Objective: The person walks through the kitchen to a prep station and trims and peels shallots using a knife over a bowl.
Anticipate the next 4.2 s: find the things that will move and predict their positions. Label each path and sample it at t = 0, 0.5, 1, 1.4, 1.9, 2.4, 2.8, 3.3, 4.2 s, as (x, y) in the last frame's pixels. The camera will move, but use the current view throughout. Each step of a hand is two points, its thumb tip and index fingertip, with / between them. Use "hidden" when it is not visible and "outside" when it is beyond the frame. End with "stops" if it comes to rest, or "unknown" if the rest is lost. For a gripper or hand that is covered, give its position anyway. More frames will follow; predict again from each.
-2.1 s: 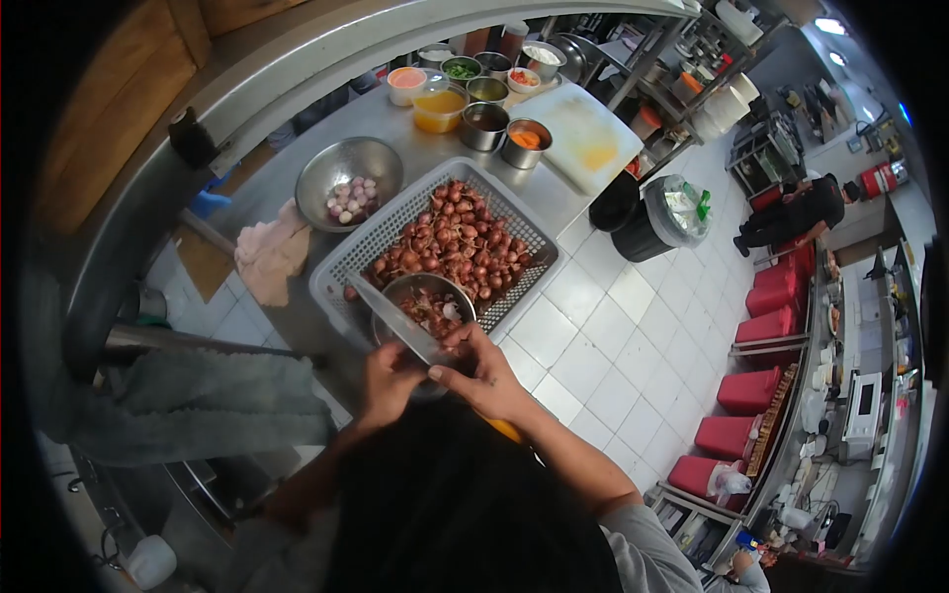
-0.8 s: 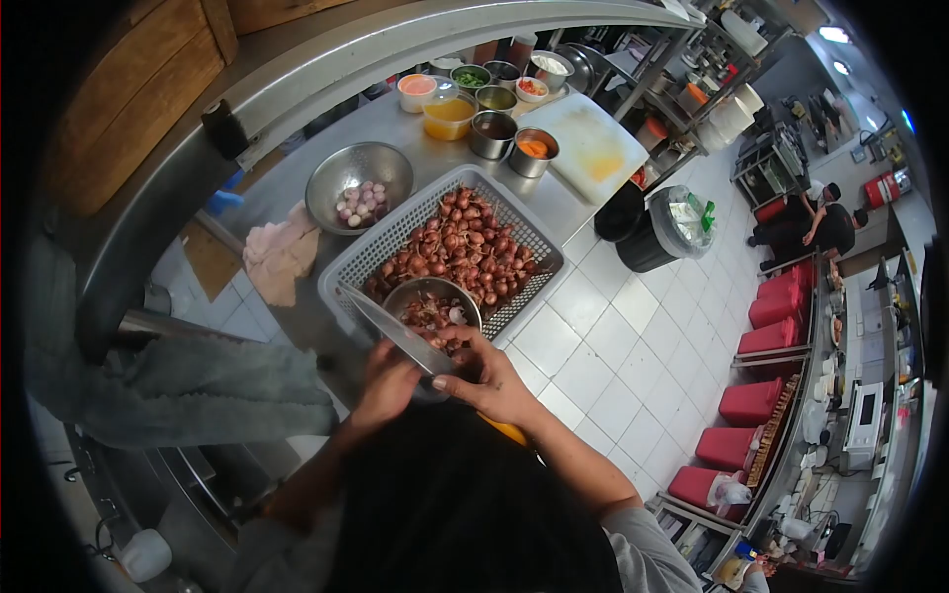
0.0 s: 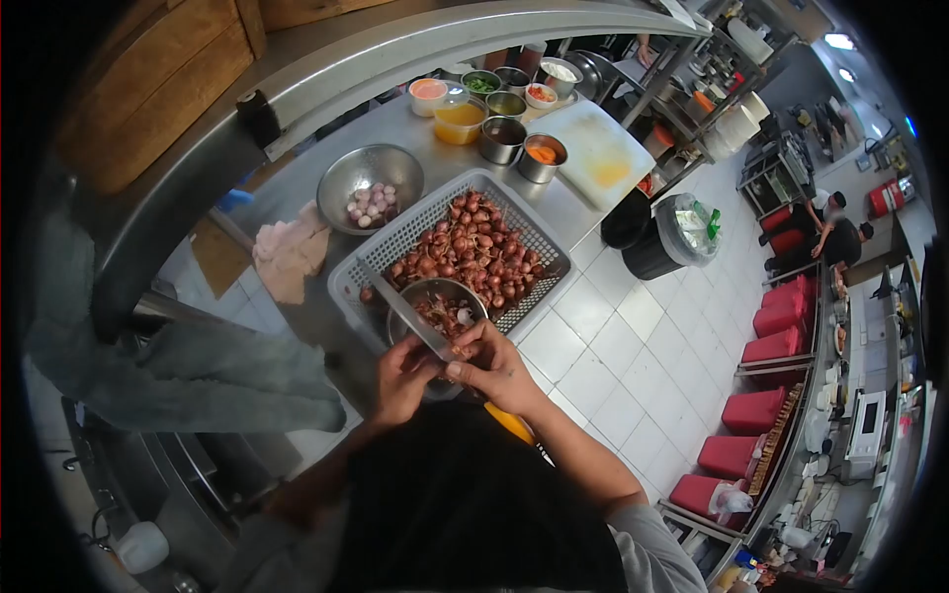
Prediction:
knife with yellow handle: (448, 356) (479, 353) (461, 356) (443, 361) (452, 364) (451, 364) (444, 364) (446, 364) (471, 363)
left hand: (438, 360)/(439, 340) (432, 351)/(432, 336) (418, 342)/(418, 323) (423, 350)/(420, 325) (422, 352)/(424, 328) (417, 347)/(416, 324) (422, 356)/(416, 326) (420, 355)/(415, 325) (418, 342)/(425, 321)
right hand: (452, 368)/(461, 348) (474, 334)/(471, 335) (456, 356)/(457, 335) (446, 385)/(447, 336) (454, 373)/(447, 342) (454, 381)/(451, 332) (448, 386)/(442, 339) (449, 382)/(442, 341) (468, 360)/(457, 326)

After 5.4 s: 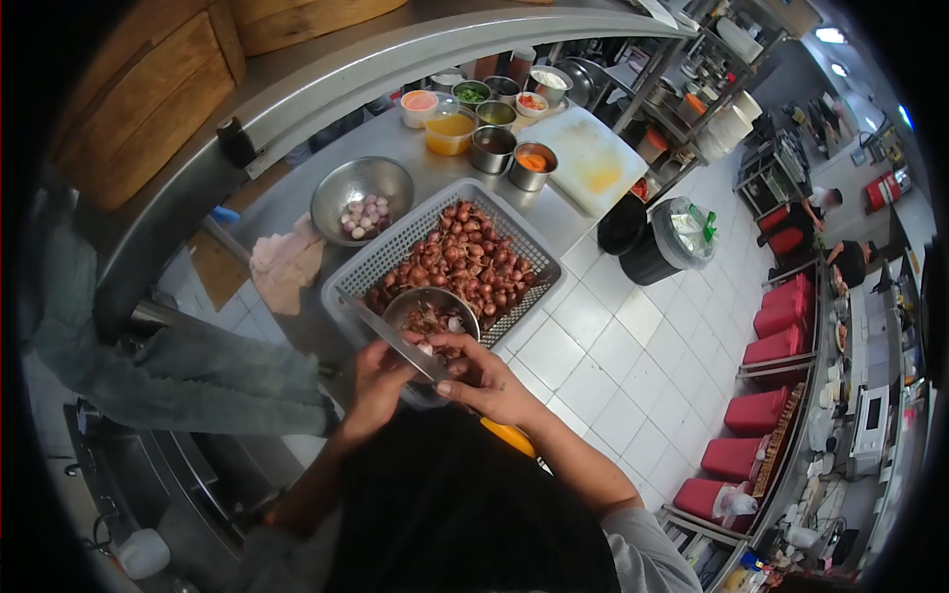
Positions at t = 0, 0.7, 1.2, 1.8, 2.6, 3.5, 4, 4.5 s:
knife with yellow handle: (439, 375) (446, 375) (441, 375) (443, 374) (451, 376) (447, 372) (473, 370) (439, 370)
right hand: (440, 389)/(432, 342) (448, 382)/(435, 343) (445, 390)/(434, 346) (449, 386)/(435, 344) (455, 372)/(434, 344) (450, 374)/(435, 341) (468, 359)/(452, 330) (442, 389)/(433, 340)

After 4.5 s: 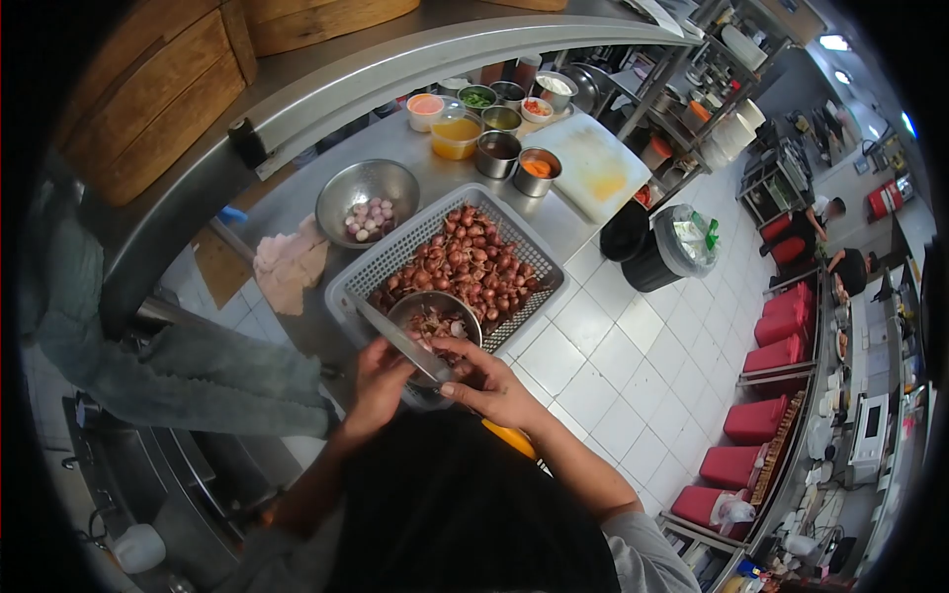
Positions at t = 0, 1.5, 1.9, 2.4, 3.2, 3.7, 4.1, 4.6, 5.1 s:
knife with yellow handle: (442, 374) (469, 376) (472, 376) (480, 379) (493, 366) (437, 375) (436, 373) (439, 365) (472, 366)
small shallot: (418, 351) (372, 319) (338, 219) hidden hidden hidden hidden hidden hidden
small shallot: hidden hidden hidden hidden (419, 268) (408, 359) (414, 363) (429, 370) (432, 345)
left hand: (414, 359)/(413, 334) (368, 320)/(367, 308) (341, 220)/(333, 214) (369, 305)/(375, 300) (414, 272)/(414, 264) (405, 358)/(408, 333) (420, 364)/(418, 342) (435, 378)/(434, 356) (415, 357)/(423, 335)
right hand: (444, 393)/(437, 344) (462, 364)/(456, 337) (465, 368)/(459, 344) (476, 370)/(461, 348) (496, 370)/(483, 344) (438, 395)/(442, 338) (438, 393)/(446, 348) (442, 380)/(452, 362) (466, 340)/(463, 342)

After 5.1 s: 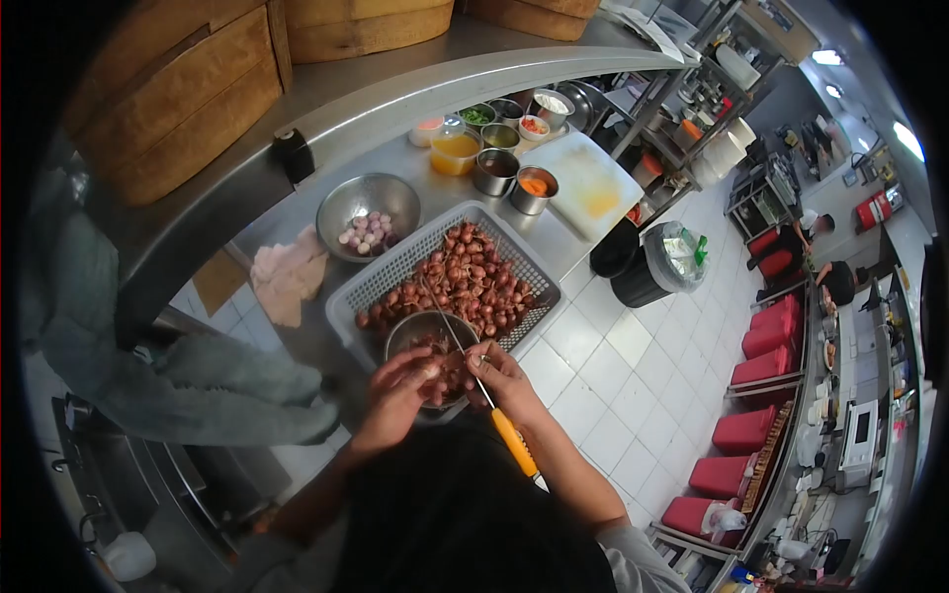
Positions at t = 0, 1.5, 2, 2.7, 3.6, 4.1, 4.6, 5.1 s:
knife with yellow handle: (477, 381) (460, 383) (446, 386) (471, 393) (484, 398) (484, 394) (475, 396) (487, 396)
small shallot: (437, 360) (425, 362) (420, 368) (443, 370) (436, 364) (446, 373) stops
left hand: (422, 372)/(428, 350) (414, 362)/(416, 344) (423, 368)/(423, 350) (430, 372)/(435, 353) (438, 366)/(443, 343) (450, 377)/(455, 350) (444, 374)/(448, 349) (443, 372)/(448, 350)
right hand: (472, 356)/(468, 357) (459, 389)/(461, 352) (447, 401)/(448, 360) (462, 369)/(459, 369) (477, 408)/(476, 368) (480, 409)/(486, 371) (473, 415)/(479, 371) (486, 403)/(481, 373)

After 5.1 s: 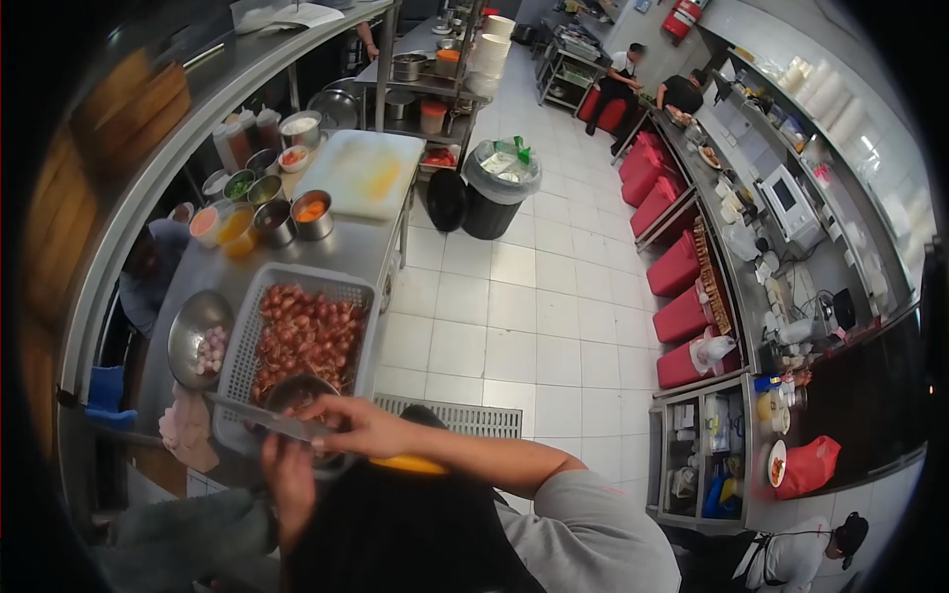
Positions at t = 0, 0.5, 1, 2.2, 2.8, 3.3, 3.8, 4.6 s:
knife with yellow handle: (319, 436) (315, 425) (313, 428) (302, 444) stops
small shallot: (294, 436) (292, 423) (287, 430) (278, 435) (279, 441) (286, 440) (278, 435) (273, 434)
left hand: (291, 435)/(290, 412) (283, 430)/(287, 408) (284, 438)/(278, 416) (278, 443)/(270, 422) stops
right hand: (319, 444)/(303, 421) (319, 428)/(304, 410) (314, 434)/(298, 403) (311, 454)/(287, 422) (309, 456)/(288, 425) (309, 446)/(287, 423) (308, 450)/(286, 426) (307, 452)/(285, 411)

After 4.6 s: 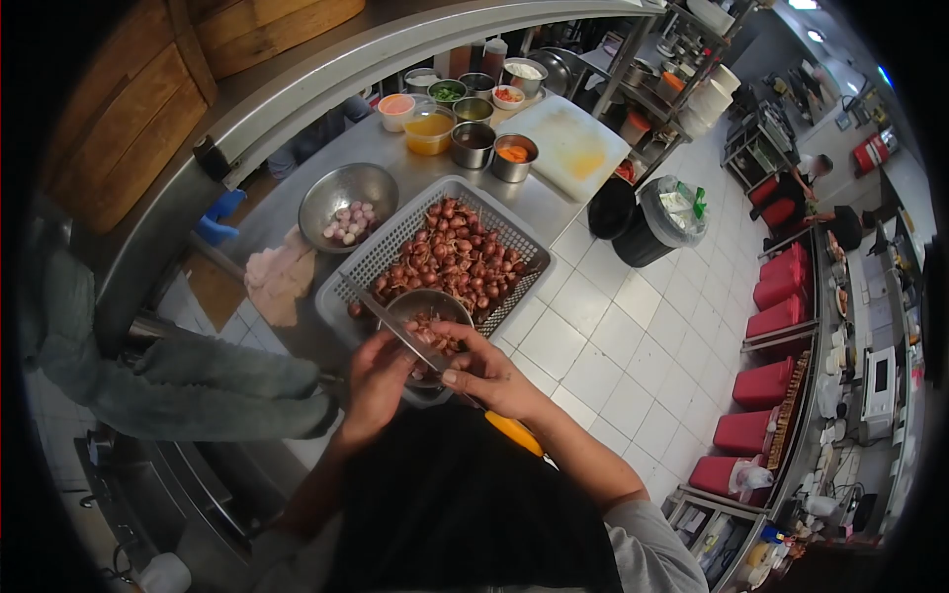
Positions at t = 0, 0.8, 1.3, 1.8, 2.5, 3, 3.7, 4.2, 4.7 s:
knife with yellow handle: (442, 365) (458, 365) (438, 373) (444, 361) (444, 371) (448, 358) (436, 367) (459, 354) (463, 365)
right hand: (446, 377)/(438, 325) (456, 368)/(441, 332) (439, 390)/(434, 340) (448, 377)/(437, 335) (446, 388)/(437, 336) (455, 373)/(438, 336) (442, 385)/(431, 335) (461, 361)/(448, 321) (452, 360)/(438, 337)

